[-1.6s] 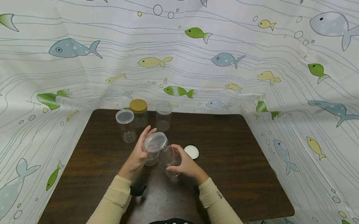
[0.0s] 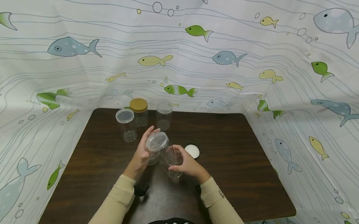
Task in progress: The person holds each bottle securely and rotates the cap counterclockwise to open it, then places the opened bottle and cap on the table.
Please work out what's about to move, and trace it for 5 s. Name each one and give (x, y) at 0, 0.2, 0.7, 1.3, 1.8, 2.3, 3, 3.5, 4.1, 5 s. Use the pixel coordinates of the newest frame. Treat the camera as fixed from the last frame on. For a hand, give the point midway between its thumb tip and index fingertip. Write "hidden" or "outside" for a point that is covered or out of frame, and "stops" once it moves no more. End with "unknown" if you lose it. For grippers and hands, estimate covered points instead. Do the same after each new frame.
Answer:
tall clear plastic jar: (168, 157) (167, 162) (164, 161) (163, 155) (165, 155) (165, 155) (167, 155) (170, 152) (182, 139) (199, 129)
translucent round plastic lid: (157, 141) (154, 147) (151, 148) (147, 140) (149, 141) (148, 141) (146, 141) (139, 138) (130, 138) (128, 147)
left hand: (151, 137) (146, 140) (149, 147) (146, 137) (148, 140) (148, 139) (145, 140) (138, 139) (127, 138) (125, 147)
right hand: (165, 158) (165, 161) (163, 161) (161, 159) (162, 158) (162, 158) (165, 157) (170, 154) (180, 142) (195, 131)

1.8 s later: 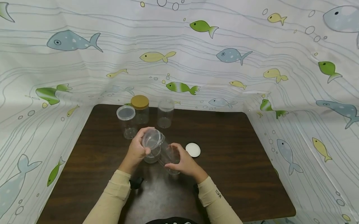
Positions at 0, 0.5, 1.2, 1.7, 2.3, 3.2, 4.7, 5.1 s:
tall clear plastic jar: (166, 154) (166, 153) (168, 153) (172, 151) (184, 138) (200, 127) (196, 125) (196, 125)
translucent round plastic lid: (151, 139) (150, 140) (148, 139) (141, 137) (131, 136) (129, 145) (132, 148) (132, 148)
left hand: (150, 138) (150, 138) (146, 139) (139, 137) (128, 136) (126, 144) (128, 150) (128, 150)
right hand: (164, 157) (164, 157) (167, 155) (171, 153) (182, 141) (197, 130) (194, 127) (193, 128)

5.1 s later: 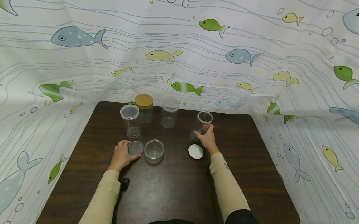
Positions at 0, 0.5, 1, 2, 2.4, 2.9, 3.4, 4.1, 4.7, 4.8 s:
tall clear plastic jar: (132, 124) (132, 124) (132, 124) (129, 124) (128, 121) (140, 122) (155, 130) (162, 144) (165, 139) (164, 138)
translucent round plastic lid: (130, 112) (130, 112) (130, 112) (126, 112) (129, 107) (146, 109) (165, 119) (178, 129) (182, 127) (181, 127)
left hand: (131, 150) (124, 142) (121, 125) (126, 124) (124, 120) (134, 123) (150, 133) (161, 144) stops
right hand: (198, 129) (198, 130) (197, 130) (198, 130) (199, 132) (197, 141) (178, 129) (172, 125) (177, 124) (176, 124)

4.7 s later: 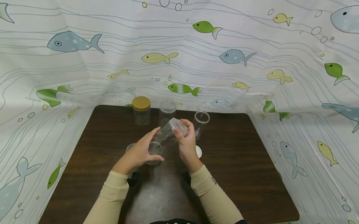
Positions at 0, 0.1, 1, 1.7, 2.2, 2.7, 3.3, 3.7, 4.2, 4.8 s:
tall clear plastic jar: (162, 139) (161, 138) (157, 151) (162, 137) (162, 140) (158, 147) (159, 155) (161, 139) (161, 138) (156, 153)
translucent round plastic lid: (179, 127) (178, 127) (173, 132) (179, 129) (178, 130) (175, 132) (171, 137) (178, 132) (177, 133) (172, 135)
left hand: (158, 144) (158, 143) (159, 151) (157, 142) (158, 144) (158, 150) (154, 155) (159, 145) (159, 144) (158, 153)
right hand: (173, 124) (173, 124) (171, 129) (175, 127) (174, 127) (171, 130) (167, 135) (173, 129) (172, 130) (168, 134)

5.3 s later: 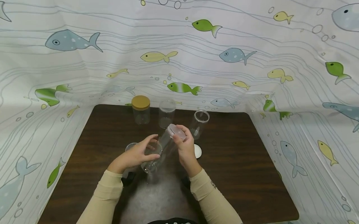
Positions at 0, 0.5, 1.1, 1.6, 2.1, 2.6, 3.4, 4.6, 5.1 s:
tall clear plastic jar: (160, 149) (164, 138) (162, 145) (157, 153) (157, 164) (162, 149) (159, 150) (139, 143) (125, 138)
translucent round plastic lid: (177, 133) (181, 131) (179, 134) (174, 134) (170, 136) (181, 131) (176, 134) (182, 130) (179, 133)
left hand: (156, 146) (160, 148) (160, 150) (158, 155) (160, 163) (152, 147) (158, 149) (137, 141) (123, 136)
right hand: (171, 130) (176, 128) (174, 131) (171, 133) (169, 136) (177, 128) (172, 131) (186, 128) (181, 126)

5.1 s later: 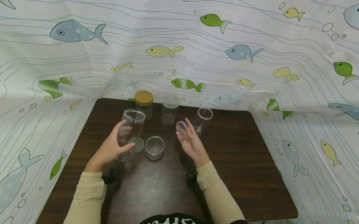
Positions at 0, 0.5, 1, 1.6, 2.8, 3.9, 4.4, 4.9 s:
tall clear plastic jar: (128, 133) (124, 130) (118, 129) (119, 126) stops
translucent round plastic lid: (182, 129) (183, 132) (180, 139) (173, 145) (174, 150) stops
left hand: (126, 132) (120, 133) (117, 132) (116, 129) (114, 128) (116, 132) stops
right hand: (185, 123) (181, 126) (178, 135) (171, 148) (171, 149) (170, 149) (173, 129) (170, 112)

